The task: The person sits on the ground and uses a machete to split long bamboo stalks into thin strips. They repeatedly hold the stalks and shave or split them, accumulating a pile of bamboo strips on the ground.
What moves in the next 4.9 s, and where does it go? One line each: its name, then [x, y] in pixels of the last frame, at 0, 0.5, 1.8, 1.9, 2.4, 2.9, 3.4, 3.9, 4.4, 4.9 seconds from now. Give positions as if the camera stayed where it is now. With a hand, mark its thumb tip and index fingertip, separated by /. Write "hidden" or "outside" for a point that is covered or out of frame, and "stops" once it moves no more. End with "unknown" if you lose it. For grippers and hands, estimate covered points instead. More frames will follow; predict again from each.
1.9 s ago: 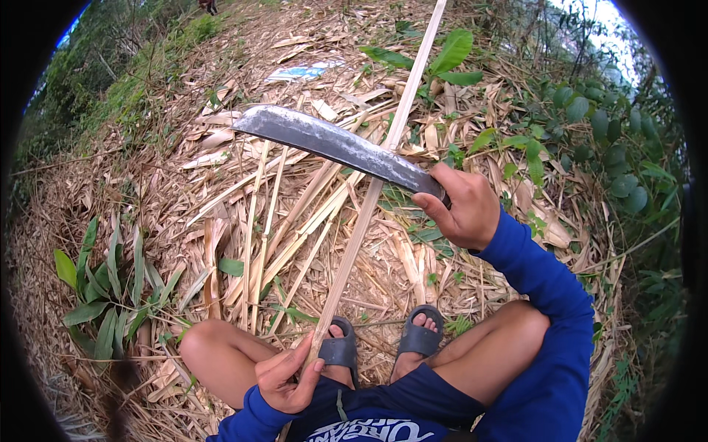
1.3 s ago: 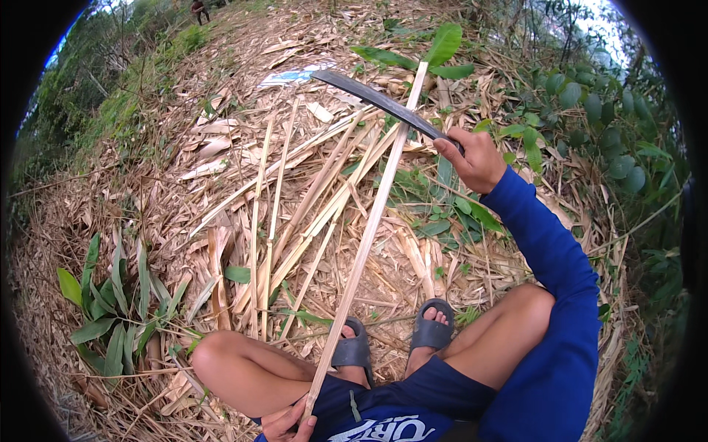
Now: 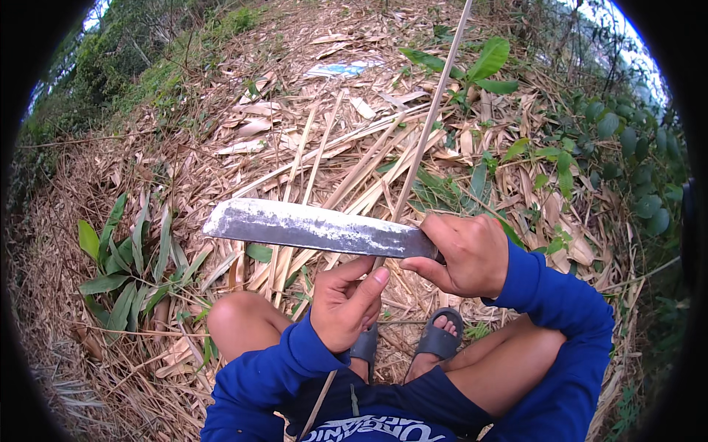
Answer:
machete: [332, 232] [335, 230] [409, 115] [464, 80] [364, 181] [380, 166] [387, 169] [520, 78] [479, 112] [447, 119]
shaved thin bamboo strip: [400, 204] [407, 197] [382, 214] [403, 239] [397, 213] [394, 220] [389, 228] [394, 249] [409, 252] [397, 251]
left hand: [382, 274]/[396, 259] [377, 289]/[380, 250] [304, 391]/[311, 367] [309, 406]/[315, 387] [315, 381]/[322, 353] [311, 397]/[313, 373] [305, 401]/[307, 378] [298, 421]/[301, 404] [317, 419]/[326, 402] [365, 312]/[380, 279]
right hand: [406, 267]/[437, 240] [411, 261]/[443, 235] [453, 155]/[465, 166] [488, 126]/[495, 146] [426, 214]/[451, 205] [432, 203]/[458, 198] [438, 195]/[464, 189] [532, 114]/[531, 142] [450, 178]/[455, 179] [429, 200]/[430, 204]

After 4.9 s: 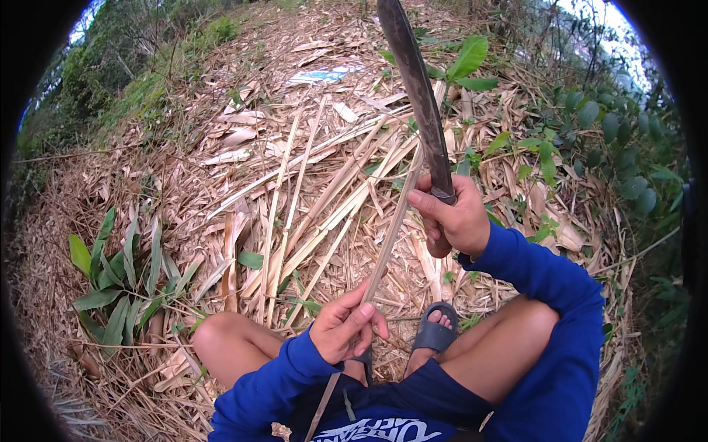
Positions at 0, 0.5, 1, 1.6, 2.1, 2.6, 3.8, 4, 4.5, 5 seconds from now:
machete: [427, 116] [346, 205] [346, 214] [361, 213] [454, 114] [467, 123] [406, 141] [329, 263] [327, 282] [339, 211]
shaved thin bamboo strip: [387, 245] [379, 246] [387, 253] [375, 263] [351, 276] [408, 263] [384, 257] [387, 233] [381, 236] [377, 246]
left hand: [359, 307]/[372, 275] [359, 302]/[366, 275] [358, 329]/[368, 299] [341, 352]/[349, 322] [332, 353]/[332, 328] [382, 338]/[376, 306] [362, 302]/[372, 278] [365, 287]/[374, 263] [362, 289]/[375, 276] [363, 294]/[371, 273]
right hand: [415, 193]/[416, 198] [401, 234]/[432, 219] [404, 237]/[439, 220] [419, 227]/[450, 211] [455, 162]/[461, 183] [447, 180]/[450, 185] [444, 192]/[450, 206] [399, 280]/[425, 257] [393, 287]/[422, 262] [401, 260]/[431, 239]

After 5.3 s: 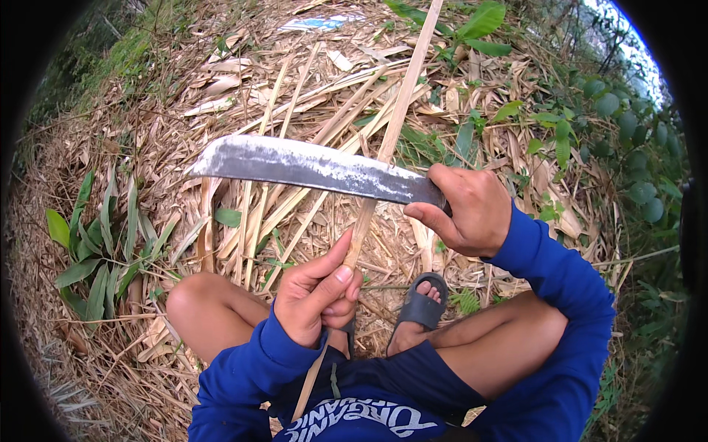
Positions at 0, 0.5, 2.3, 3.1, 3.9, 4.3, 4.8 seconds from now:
machete: [332, 170] [383, 94] [415, 104] [435, 239] [458, 242] [461, 245] [464, 246]
shaved thin bamboo strip: [368, 208] [409, 178] [351, 229] [88, 209] [311, 207] [318, 190] [277, 222]
left hand: [344, 273]/[351, 229] [318, 282]/[330, 236] [254, 408]/[268, 393] [126, 334]/[130, 337] [245, 302]/[241, 299] [261, 273]/[258, 263] [276, 271]/[274, 258]
right hand: [410, 209]/[444, 193] [441, 174]/[473, 171] [449, 150]/[469, 164] [460, 256]/[479, 242] [480, 264]/[489, 251] [484, 269]/[494, 258] [488, 272]/[498, 261]

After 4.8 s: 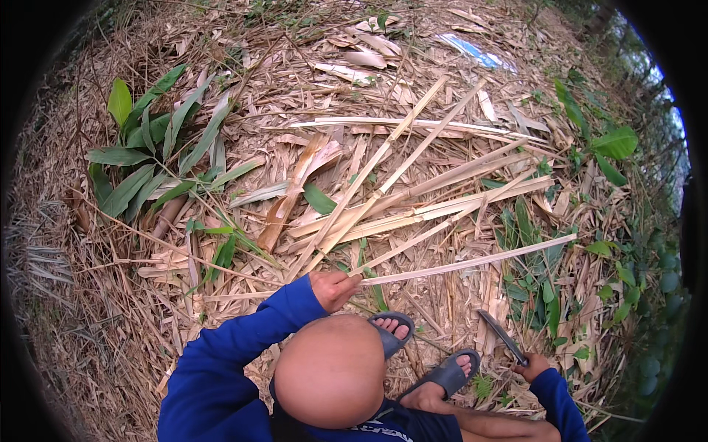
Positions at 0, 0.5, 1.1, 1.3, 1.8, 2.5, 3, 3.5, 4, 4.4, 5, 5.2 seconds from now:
shaved thin bamboo strip: [420, 273] [432, 238] [419, 128] [419, 128] [419, 128] [433, 61] [377, 57] [366, 53] [311, 19] outside [428, 139] [470, 146]
pair of thin bamboo strips: [376, 171] [376, 171] [376, 171] [376, 171] [384, 179] [360, 112] [336, 74] [311, 45] [259, 21] outside [372, 127] [367, 104]
left hand: [356, 290]/[361, 278] [374, 256]/[377, 241] [373, 159]/[365, 147] [362, 205]/[341, 187] [369, 206]/[362, 184] [367, 124]/[351, 115] [377, 88]/[347, 93] [298, 54]/[299, 38] [250, 27]/[244, 11] outside [360, 142]/[346, 126] [359, 125]/[349, 118]

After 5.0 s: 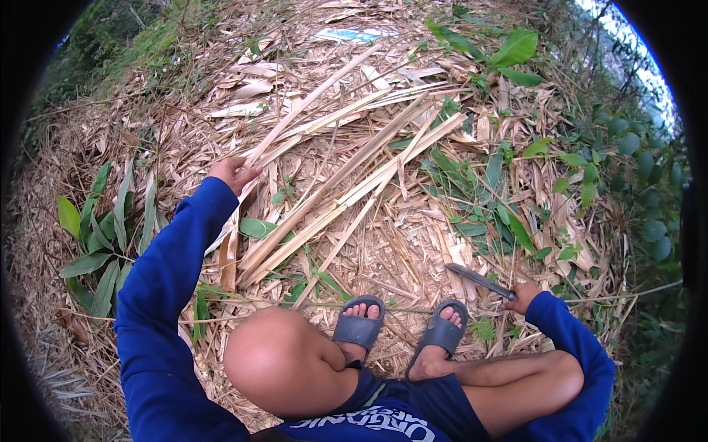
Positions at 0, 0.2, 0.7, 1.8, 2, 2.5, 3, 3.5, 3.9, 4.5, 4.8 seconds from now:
shaved thin bamboo strip: [290, 141] [333, 126] stops
pair of thin bamboo strips: [260, 151] [247, 136] [331, 153] [381, 181] [384, 186] stops
left hand: [256, 169]/[243, 161] [248, 156]/[240, 154] [332, 155]/[324, 142] [379, 180]/[364, 185] [390, 195]/[369, 194] [370, 219]/[367, 211] [353, 228]/[353, 214] stops
right hand: [502, 308]/[514, 301] [504, 312]/[517, 305] [510, 311]/[520, 304] [342, 382]/[346, 366] [343, 375]/[347, 364] [340, 370]/[353, 355] [336, 370]/[347, 355] [338, 376]/[346, 358] [337, 376]/[344, 358] [339, 373]/[347, 351] [340, 374]/[347, 349]

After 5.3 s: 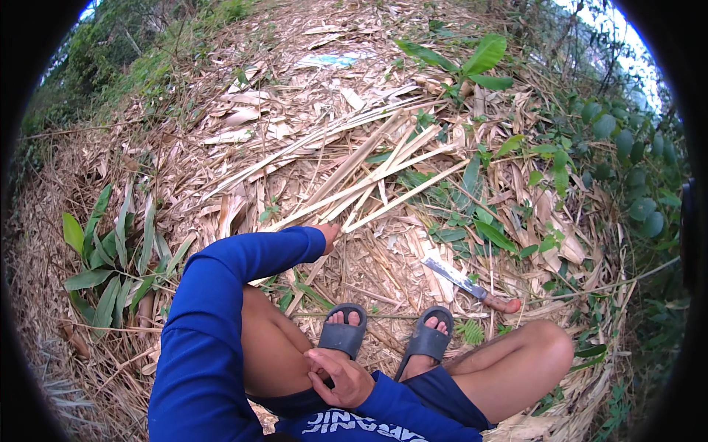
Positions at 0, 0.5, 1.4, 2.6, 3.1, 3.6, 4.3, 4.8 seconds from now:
machete: [469, 286] [469, 286] [469, 286] [482, 256] outside outside [424, 144] [408, 200]
wide brown bamboo slat: [342, 175] [342, 175] [348, 176] [291, 92] [334, 87] [295, 78] [291, 127] [309, 185]
left hand: [330, 244]/[332, 231] [328, 244]/[331, 231] [309, 200]/[307, 192] [344, 111]/[348, 107] [419, 150]/[423, 135] [386, 202]/[383, 185] [58, 149]/[133, 94] [71, 252]/[141, 234]
right hand: [315, 374]/[313, 350] [316, 375]/[306, 356] [379, 369]/[384, 342] [498, 295]/[506, 280] [445, 110]/[440, 59] [344, 101]/[346, 80] [410, 227]/[424, 214] [399, 253]/[410, 242]

